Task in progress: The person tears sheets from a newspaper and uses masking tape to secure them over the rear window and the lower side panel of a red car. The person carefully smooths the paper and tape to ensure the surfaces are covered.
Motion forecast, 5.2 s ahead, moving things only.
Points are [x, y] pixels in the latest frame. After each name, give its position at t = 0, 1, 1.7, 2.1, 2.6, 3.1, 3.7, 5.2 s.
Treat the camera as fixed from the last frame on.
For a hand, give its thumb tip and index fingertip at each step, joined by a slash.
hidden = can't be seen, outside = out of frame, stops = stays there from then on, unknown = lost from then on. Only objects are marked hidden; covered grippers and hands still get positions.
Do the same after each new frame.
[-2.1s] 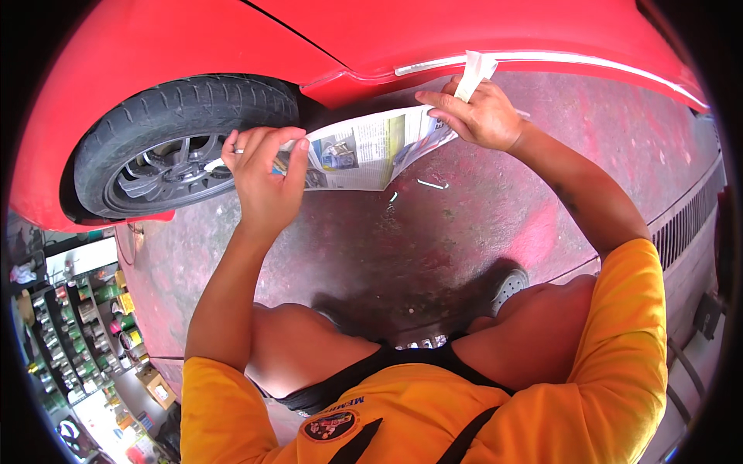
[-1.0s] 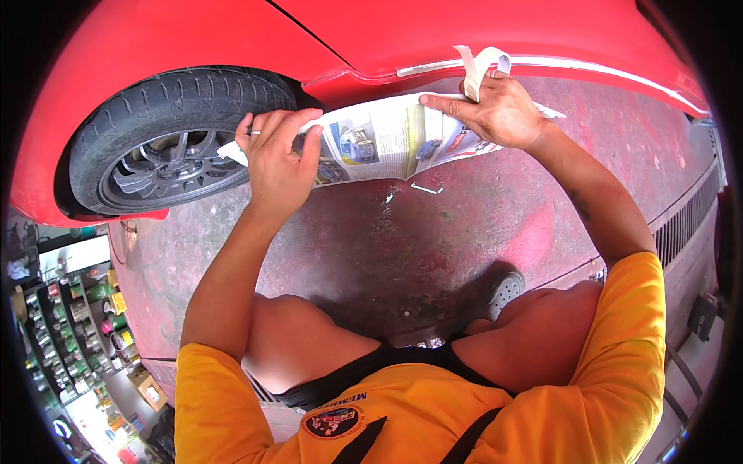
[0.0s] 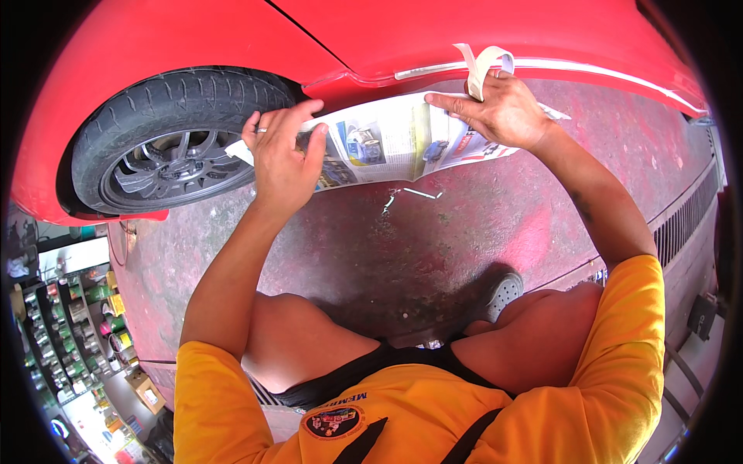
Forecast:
newspaper sheet: [397, 139] [395, 103] [393, 101] [391, 102] [391, 105] [391, 119] [396, 133] [397, 139]
roll of masking tape: [491, 71] [475, 39] [472, 42] [469, 50] [470, 52] [468, 57] [456, 63] [422, 64]
left hand: [323, 127]/[319, 106] [310, 89]/[293, 85] [310, 90]/[293, 84] [303, 95]/[290, 89] [311, 108]/[295, 93] [320, 99]/[316, 80] [354, 97]/[350, 82] [366, 113]/[359, 84]
right hand: [460, 110]/[427, 96] [441, 77]/[424, 64] [449, 80]/[419, 62] [444, 85]/[417, 68] [437, 88]/[419, 69] [437, 96]/[417, 75] [426, 102]/[410, 84] [407, 95]/[391, 82]

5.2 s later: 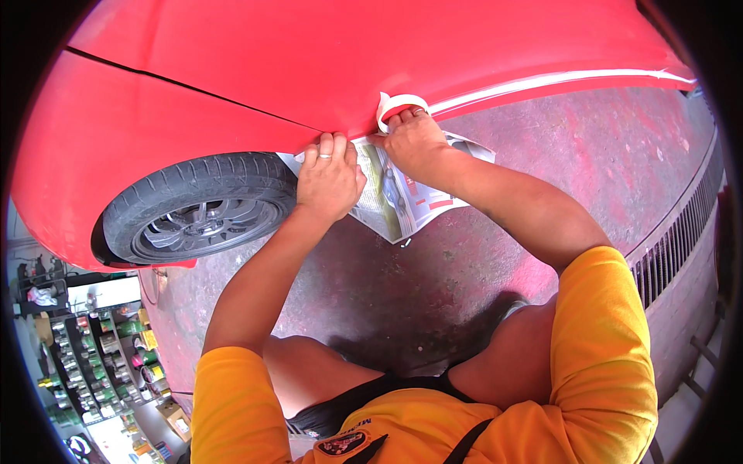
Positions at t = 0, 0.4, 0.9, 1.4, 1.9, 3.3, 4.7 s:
newspaper sheet: [389, 188] [389, 189] [388, 188] [386, 189] [385, 191] [395, 181] [402, 178]
roll of masking tape: [403, 110] [403, 111] [409, 109] [402, 114] [403, 115] [448, 94] [446, 99]
left hand: [356, 169]/[346, 142] [359, 174]/[349, 144] [359, 176]/[352, 145] [364, 173]/[353, 147] [360, 175]/[351, 146] [377, 166]/[364, 136] [387, 163]/[369, 134]
right hand: [393, 144]/[378, 133] [395, 144]/[377, 132] [401, 144]/[380, 131] [394, 147]/[378, 131] [393, 149]/[374, 132] [441, 121]/[408, 118] [439, 125]/[413, 114]

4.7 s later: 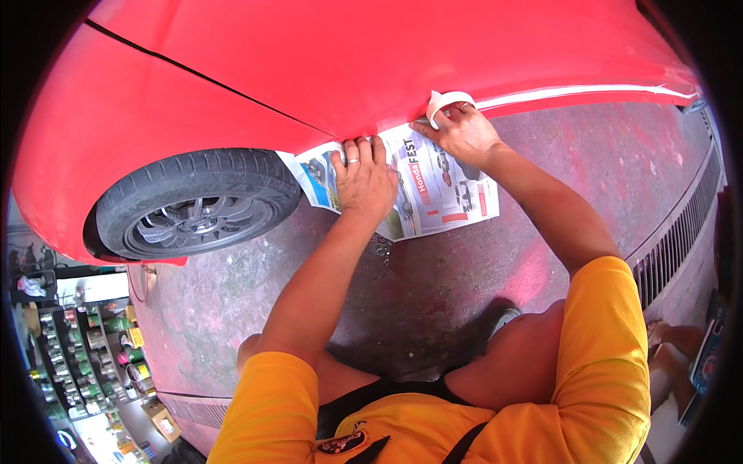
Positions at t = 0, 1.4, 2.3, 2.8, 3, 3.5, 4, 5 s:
newspaper sheet: [403, 183] [413, 181] [400, 174] [407, 163] [404, 164] [393, 168] [376, 156] [380, 158]
roll of masking tape: [450, 107] [511, 115] [519, 118] [531, 109] [540, 109] [477, 130] [476, 136] [487, 137]
left hand: [388, 168]/[373, 137] [432, 163]/[417, 123] [442, 157]/[424, 119] [478, 153]/[464, 112] [499, 152]/[489, 110] [386, 198]/[393, 177] [376, 204]/[380, 175] [350, 170]/[323, 156]
right hand: [442, 132]/[417, 120] [470, 125]/[476, 127] [467, 111]/[483, 117] [488, 106]/[503, 116] [513, 104]/[523, 117] [456, 156]/[436, 141] [467, 157]/[440, 140] [486, 159]/[461, 138]

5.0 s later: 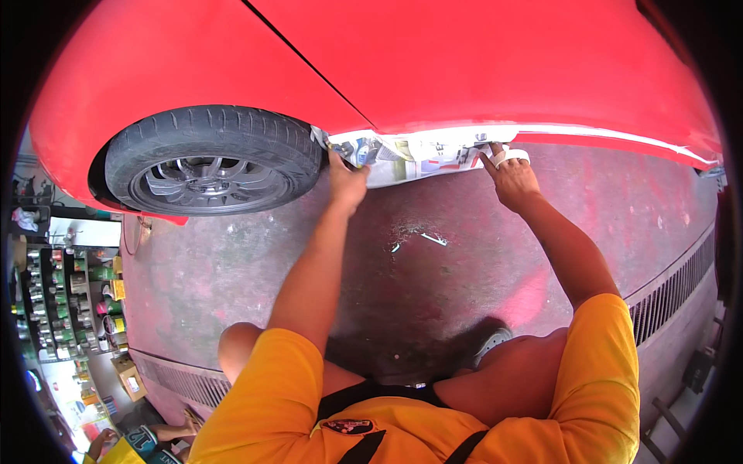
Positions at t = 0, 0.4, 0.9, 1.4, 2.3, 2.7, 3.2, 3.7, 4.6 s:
newspaper sheet: [406, 157] [408, 144] [408, 149] [408, 149] [408, 149] [408, 149] [408, 149] [408, 149] [418, 147]
roll of masking tape: [510, 158] [507, 158] [481, 188] [407, 205] [378, 175] [389, 172] [493, 211] [462, 194] [397, 164]
short strip of masking tape: hidden hidden hidden hidden [363, 190] [374, 196] [363, 206] [374, 185] [380, 154]
left hand: [371, 163]/[346, 144] [356, 162]/[340, 146] [406, 212]/[403, 192] [381, 200]/[382, 187] [348, 195]/[340, 176] [358, 201]/[353, 190] [349, 211]/[337, 212] [362, 188]/[358, 172] [360, 161]/[373, 147]
right hand: [504, 179]/[484, 153] [499, 179]/[480, 154] [465, 217]/[466, 213] [410, 236]/[401, 223] [387, 188]/[370, 154] [394, 179]/[382, 156] [487, 184]/[488, 176] [385, 184]/[383, 186] [385, 164]/[402, 147]

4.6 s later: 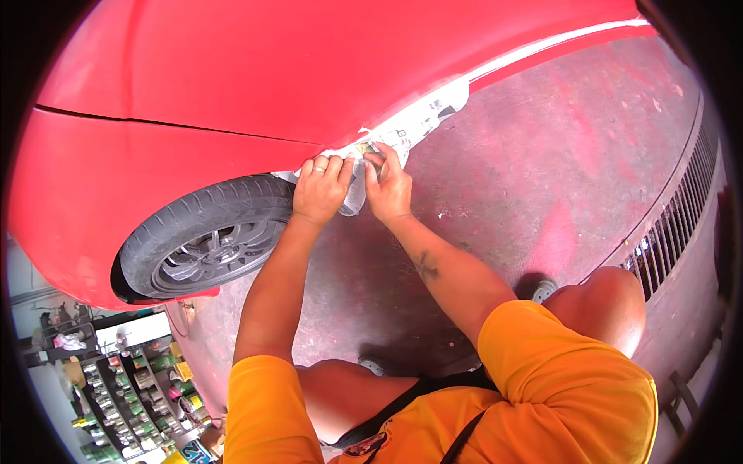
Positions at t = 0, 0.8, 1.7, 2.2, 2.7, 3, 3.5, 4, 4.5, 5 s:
roll of masking tape: [377, 162] hidden [413, 163] [419, 180] [398, 182] [381, 192] [362, 194] [354, 205] [373, 188] [470, 137]
short strip of masking tape: hidden hidden hidden hidden hidden hidden hidden hidden [351, 188] [320, 172]
left hand: [343, 174]/[349, 157] [338, 181]/[345, 155] [338, 185]/[347, 155] [329, 170]/[302, 169] [343, 168]/[318, 157] [330, 203]/[326, 198] [354, 205]/[342, 189] [357, 212]/[347, 198] [344, 194]/[341, 192] [321, 181]/[319, 185]
right hand: [366, 167]/[375, 145] [358, 159]/[366, 169] [354, 160]/[376, 166] [377, 175]/[386, 166] [356, 196]/[362, 153] [373, 204]/[393, 151] [367, 209]/[380, 147] [362, 215]/[361, 159] [364, 198]/[364, 147] [447, 127]/[448, 127]

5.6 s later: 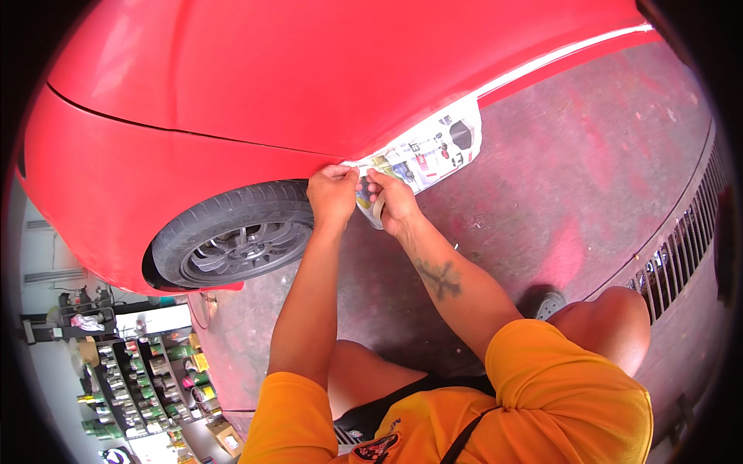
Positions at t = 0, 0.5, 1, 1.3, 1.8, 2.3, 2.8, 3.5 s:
right hand: [370, 172]/[368, 178] [370, 167]/[369, 171] [364, 160]/[361, 165] stops

